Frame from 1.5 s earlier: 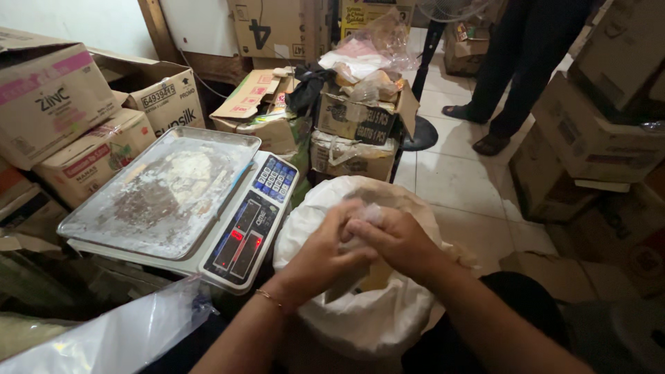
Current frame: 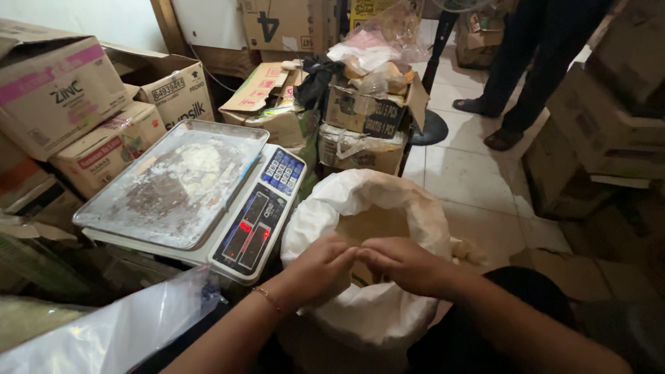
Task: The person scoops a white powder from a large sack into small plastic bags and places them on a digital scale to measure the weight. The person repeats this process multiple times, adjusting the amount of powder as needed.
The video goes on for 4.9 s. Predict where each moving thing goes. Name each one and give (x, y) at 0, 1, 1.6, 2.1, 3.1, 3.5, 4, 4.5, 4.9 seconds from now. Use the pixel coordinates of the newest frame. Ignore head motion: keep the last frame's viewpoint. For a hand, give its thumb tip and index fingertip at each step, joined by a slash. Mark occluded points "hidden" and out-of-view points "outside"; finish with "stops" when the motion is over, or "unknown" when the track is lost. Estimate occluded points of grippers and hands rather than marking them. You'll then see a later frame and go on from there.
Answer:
small clear plastic bag of powder: (363, 274) (378, 263) (362, 284) (368, 298) (365, 300) (371, 303) (370, 298) (382, 340) (376, 315)
left hand: (356, 253)/(360, 257) (373, 211)/(369, 210) (356, 253)/(355, 254) (364, 261)/(365, 259) (364, 264)/(359, 259) (370, 271)/(374, 272) (372, 267)/(378, 269) (391, 318)/(387, 315) (373, 281)/(378, 284)
right hand: (362, 254)/(369, 269) (379, 213)/(374, 216) (366, 252)/(367, 252) (370, 266)/(371, 256) (373, 271)/(376, 264) (374, 271)/(379, 263) (373, 259)/(377, 271) (418, 193)/(424, 205) (373, 269)/(378, 282)

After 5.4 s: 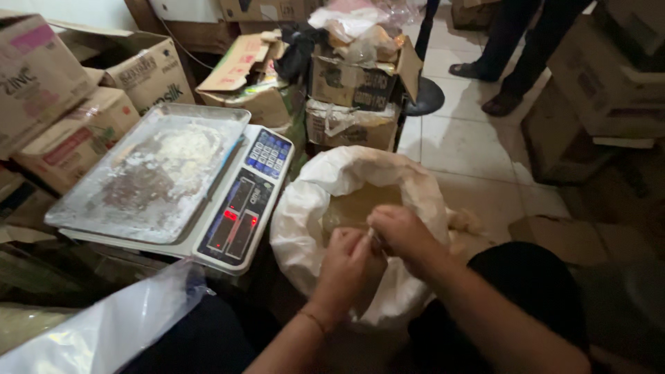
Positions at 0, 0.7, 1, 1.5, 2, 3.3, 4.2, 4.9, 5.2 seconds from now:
small clear plastic bag of powder: (370, 278) (428, 202) (463, 190) (471, 209) (465, 220) hidden hidden hidden hidden
pack of empty clear plastic bags: (109, 324) (109, 324) (109, 324) (109, 324) (109, 324) (92, 349) (70, 368) (70, 368) (61, 373)
left hand: (366, 240)/(369, 242) (378, 220)/(376, 211) (375, 238)/(379, 233) (359, 246)/(370, 251) (353, 249)/(361, 246) (340, 280)/(346, 273) (340, 273)/(340, 267) (338, 277)/(340, 275) (331, 280)/(335, 277)
right hand: (372, 219)/(376, 231) (454, 194)/(419, 202) (478, 181)/(456, 188) (476, 202)/(477, 213) (463, 205)/(462, 202) (185, 275)/(180, 277) (179, 278)/(180, 273) (170, 282)/(181, 280) (187, 291)/(190, 286)

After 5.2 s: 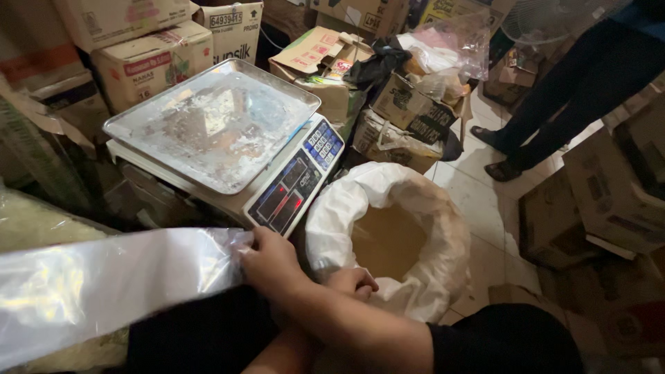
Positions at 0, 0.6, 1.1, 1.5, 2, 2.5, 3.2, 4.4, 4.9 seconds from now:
small clear plastic bag of powder: hidden hidden hidden hidden (249, 262) (394, 205) (403, 222) (386, 254) (372, 249)
pack of empty clear plastic bags: (109, 286) (117, 283) (142, 277) (108, 257) (131, 266) (99, 266) stops
left hand: (370, 287)/(371, 284) (336, 307)/(339, 313) (55, 287)/outside (18, 225)/outside (92, 206)/(68, 178) (382, 219)/(375, 221) (357, 253)/(355, 243) (379, 228)/(385, 260) (367, 236)/(359, 250)
right hand: (248, 249)/(249, 245) (250, 229)/(243, 233) (247, 235)/(252, 239) (227, 255)/(229, 263) (272, 243)/(270, 246) (421, 175)/(400, 183) (464, 200)/(456, 207) (394, 259)/(403, 238) (390, 259)/(380, 258)

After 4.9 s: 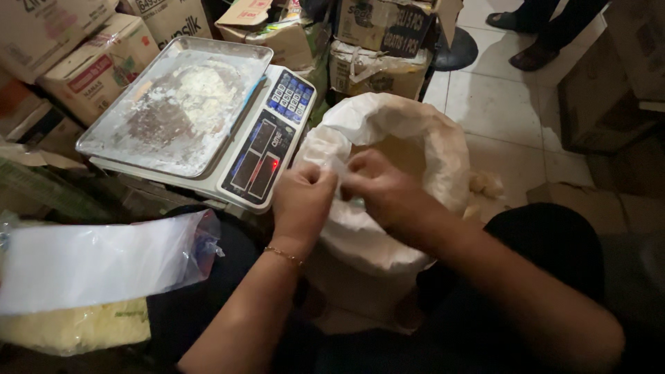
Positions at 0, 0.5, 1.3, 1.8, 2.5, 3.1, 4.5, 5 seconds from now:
small clear plastic bag of powder: (339, 185) (353, 174) (344, 172) (339, 175) (338, 174) (334, 177) (379, 172) (381, 173)
translucent plastic scoop: hidden hidden hidden hidden hidden hidden (433, 126) (427, 108)
left hand: (332, 173)/(330, 189) (337, 170)/(357, 161) (322, 172)/(336, 159) (315, 183)/(327, 164) (316, 182)/(327, 164) (312, 178)/(325, 165) (386, 143)/(384, 135) (387, 141)/(384, 132)
right hand: (354, 191)/(346, 193) (372, 157)/(368, 163) (339, 170)/(339, 171) (376, 159)/(376, 157) (362, 184)/(360, 177) (380, 186)/(377, 176) (459, 141)/(460, 99) (443, 121)/(448, 67)

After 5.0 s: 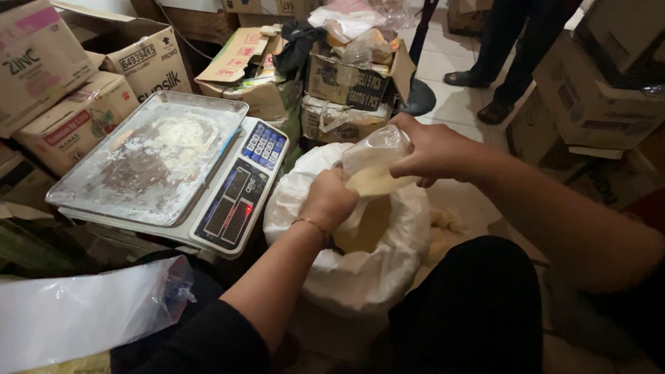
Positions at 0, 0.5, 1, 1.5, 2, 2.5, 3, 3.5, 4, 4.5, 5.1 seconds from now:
small clear plastic bag of powder: (346, 218) (337, 207) (335, 215) (354, 213) (368, 202) (389, 233) (394, 242) (381, 233) (369, 194) (332, 186) (152, 160)
translucent plastic scoop: (378, 161) (395, 165) hidden hidden hidden hidden hidden hidden hidden hidden hidden
left hand: (349, 189)/(347, 180) (334, 187)/(335, 180) (336, 176)/(336, 170) (333, 165)/(332, 167) (331, 137)/(370, 156) (370, 191)/(390, 198) (376, 194)/(393, 198) (373, 206)/(389, 211) (372, 231)/(367, 200) (321, 213)/(314, 192) (299, 233)/(295, 225)
right hand: (391, 173)/(394, 127) (407, 175)/(417, 137) (350, 209)/(340, 196) (366, 203)/(378, 197) (376, 162)/(389, 166) (362, 174)/(368, 178) (366, 177)/(361, 181) (373, 167)/(382, 176) (400, 185)/(406, 176) (296, 154)/(329, 163) (139, 111)/(154, 137)

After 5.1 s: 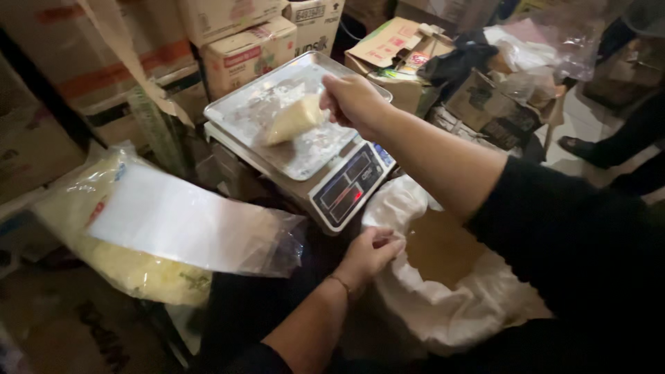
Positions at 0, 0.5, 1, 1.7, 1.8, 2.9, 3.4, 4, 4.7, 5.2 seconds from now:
small clear plastic bag of powder: (295, 118) (307, 131) (304, 138) (304, 138) (304, 138) (304, 138) (311, 116) (433, 207) (460, 256) (465, 267)
left hand: (399, 244)/(392, 233) (394, 250)/(390, 237) (374, 255)/(374, 248) (377, 265)/(371, 260) (377, 265)/(370, 262) (379, 261)/(373, 259) (384, 217)/(378, 215) (463, 162)/(447, 138) (499, 237)/(490, 230) (488, 280)/(492, 228)
right hand: (326, 75)/(328, 103) (367, 121)/(358, 140) (426, 270)/(427, 270) (403, 283)/(405, 285) (402, 279)/(406, 282) (368, 144)/(361, 163) (343, 76)/(350, 81) (470, 163)/(476, 158) (478, 251)/(475, 229) (474, 245)/(469, 242)

